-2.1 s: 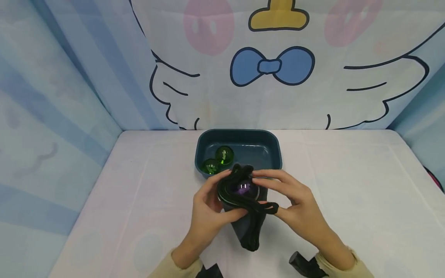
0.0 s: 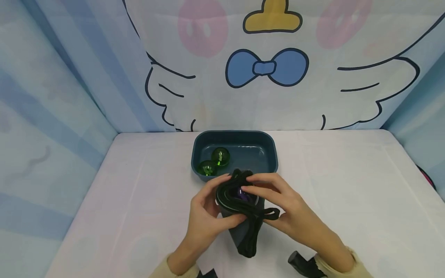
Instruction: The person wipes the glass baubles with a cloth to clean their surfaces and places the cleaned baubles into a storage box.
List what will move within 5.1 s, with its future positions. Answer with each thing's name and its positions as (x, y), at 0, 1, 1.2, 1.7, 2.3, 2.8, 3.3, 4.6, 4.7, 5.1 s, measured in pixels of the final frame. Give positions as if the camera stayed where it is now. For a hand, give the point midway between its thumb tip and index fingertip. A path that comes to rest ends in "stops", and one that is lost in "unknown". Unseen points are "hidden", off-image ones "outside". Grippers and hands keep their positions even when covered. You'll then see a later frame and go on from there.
purple glass bauble: (244, 195) (244, 195) (243, 194) (244, 196) (245, 194) (244, 194) (245, 192) (244, 189) (246, 188) (248, 186)
right hand: (250, 202) (252, 201) (251, 198) (254, 193) (250, 196) (252, 191) (252, 197) (253, 191) (254, 190) (254, 187)

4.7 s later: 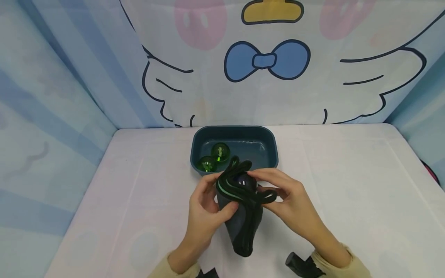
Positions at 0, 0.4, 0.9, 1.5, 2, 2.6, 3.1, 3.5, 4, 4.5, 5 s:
dark grey-green cleaning cloth: (243, 206) (244, 208) (244, 206) (246, 210) (246, 209) (248, 216) (244, 210) stops
purple glass bauble: (245, 185) (247, 183) (247, 183) (249, 186) (249, 185) (253, 189) (248, 185) stops
left hand: (233, 186) (235, 186) (234, 185) (237, 191) (237, 187) (240, 194) (234, 188) (236, 193) (235, 188) stops

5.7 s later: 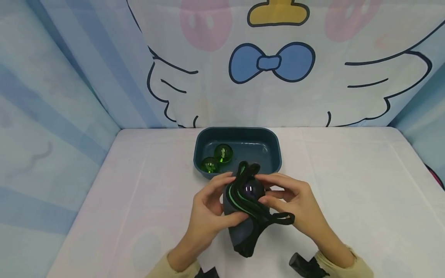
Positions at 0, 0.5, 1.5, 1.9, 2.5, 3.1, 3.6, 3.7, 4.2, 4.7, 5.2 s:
right hand: (259, 185) (257, 193) (257, 192) (259, 188) (255, 193) (256, 186) (256, 192) (256, 195) (257, 189) stops

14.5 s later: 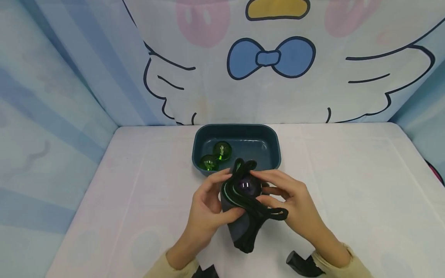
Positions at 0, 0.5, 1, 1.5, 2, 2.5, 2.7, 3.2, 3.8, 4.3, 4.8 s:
dark grey-green cleaning cloth: (246, 209) (244, 206) (245, 209) (243, 206) (245, 208) (244, 208) (246, 210) (247, 209) (238, 204) (235, 203) (233, 204)
purple glass bauble: (249, 186) (244, 182) (250, 187) (246, 183) (249, 185) (248, 184) (250, 187) (250, 187) (250, 177) (255, 162) (251, 158)
left hand: (240, 190) (236, 184) (240, 190) (236, 184) (239, 189) (238, 187) (239, 189) (240, 189) (228, 185) (223, 189) (222, 195)
right hand: (255, 184) (253, 186) (256, 183) (252, 188) (255, 182) (254, 185) (255, 184) (253, 182) (256, 174) (259, 158) (254, 156)

